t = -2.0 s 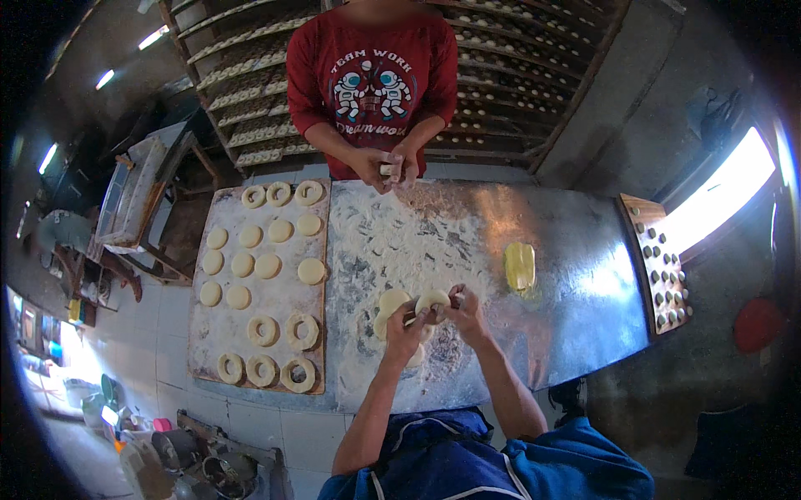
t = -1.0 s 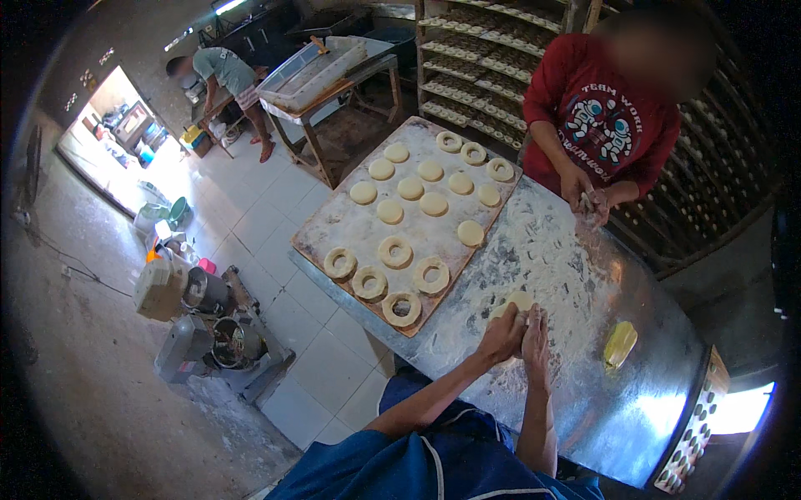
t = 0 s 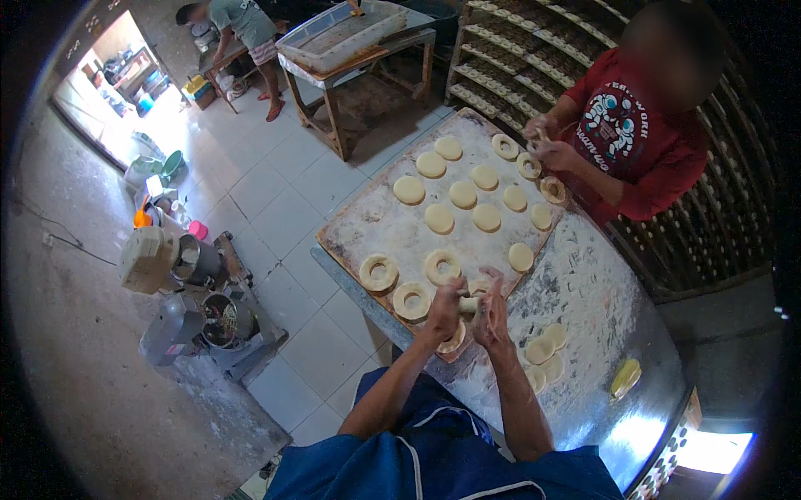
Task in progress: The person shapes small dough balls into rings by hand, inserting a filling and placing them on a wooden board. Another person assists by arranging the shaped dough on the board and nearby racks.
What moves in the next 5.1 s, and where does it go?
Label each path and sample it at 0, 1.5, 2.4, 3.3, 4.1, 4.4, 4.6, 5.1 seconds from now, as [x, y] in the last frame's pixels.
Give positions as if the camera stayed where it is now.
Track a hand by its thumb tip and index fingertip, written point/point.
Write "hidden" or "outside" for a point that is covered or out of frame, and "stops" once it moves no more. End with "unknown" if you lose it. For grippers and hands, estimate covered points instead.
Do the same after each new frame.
pale dough piece: [468, 304] [411, 232] [408, 242] stops
pale dough piece: [439, 217] [439, 217] [564, 313] [580, 380] [555, 342] [510, 330] [494, 301] [436, 266]
left hand: [450, 279]/[460, 295] [392, 210]/[392, 225] [405, 271]/[401, 268] [574, 382]/[578, 362] [541, 330]/[536, 337] [505, 310]/[503, 317] [479, 289]/[482, 300] [421, 255]/[425, 267]
right hand: [488, 291]/[484, 268] [416, 231]/[429, 214] [559, 318]/[567, 311] [594, 377]/[593, 358] [567, 347]/[559, 332] [529, 321]/[526, 302] [502, 303]/[500, 285] [437, 263]/[441, 242]

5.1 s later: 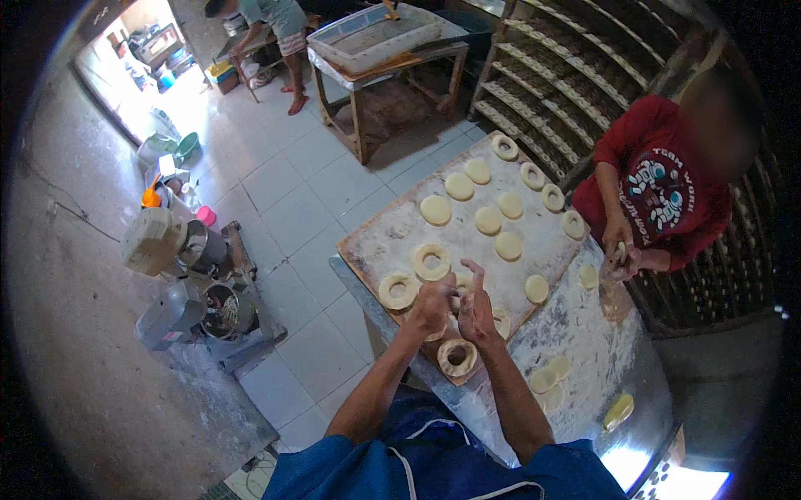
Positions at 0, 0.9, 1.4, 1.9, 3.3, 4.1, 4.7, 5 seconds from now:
pale dough piece: [458, 292] [364, 255] [367, 249] stops
pale dough piece: [543, 379] [543, 379] [535, 377] [554, 402] [476, 316] [415, 229] [402, 225] [403, 226]
left hand: [444, 279]/[445, 290] [358, 245]/[352, 244] [524, 350]/[528, 337] [552, 398]/[555, 386] [452, 289]/[461, 302] [404, 218]/[405, 234] [396, 209]/[388, 209] [402, 217]/[392, 216]
right hand: [463, 292]/[465, 268] [462, 348]/[478, 325] [537, 382]/[551, 379] [547, 414]/[565, 395] [504, 300]/[493, 281] [419, 220]/[425, 207] [433, 215]/[438, 193] [431, 218]/[435, 204]

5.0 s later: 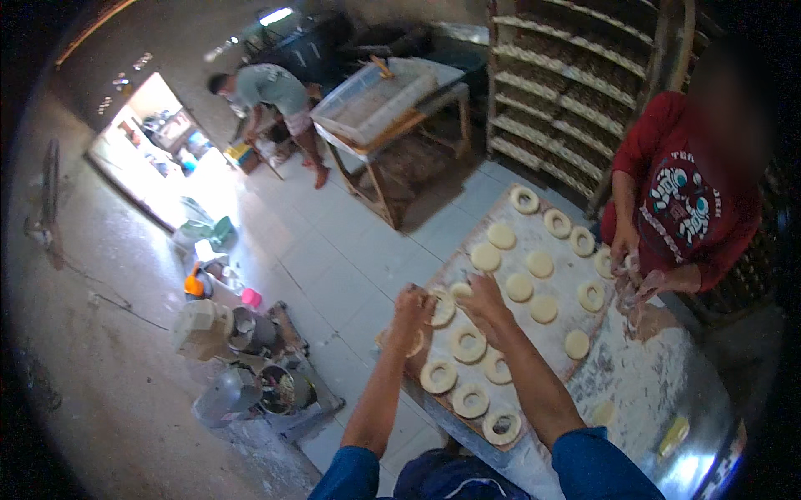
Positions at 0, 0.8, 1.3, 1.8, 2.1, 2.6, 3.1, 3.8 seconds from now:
pale dough piece: [462, 292] [618, 430] [624, 452] [622, 462] [625, 442] [586, 428] [562, 413] [554, 357]
left hand: [434, 299]/[425, 299] [606, 417]/[607, 400] [617, 451]/[622, 438] [618, 434]/[618, 431] [620, 435]/[613, 434] [584, 404]/[582, 408] [556, 389]/[561, 390] [549, 332]/[544, 328]
right hand: [463, 295]/[465, 279] [625, 419]/[635, 415] [625, 459]/[641, 437] [648, 446]/[638, 439] [638, 439]/[623, 435] [616, 427]/[602, 406] [585, 415]/[586, 390] [571, 347]/[582, 328]

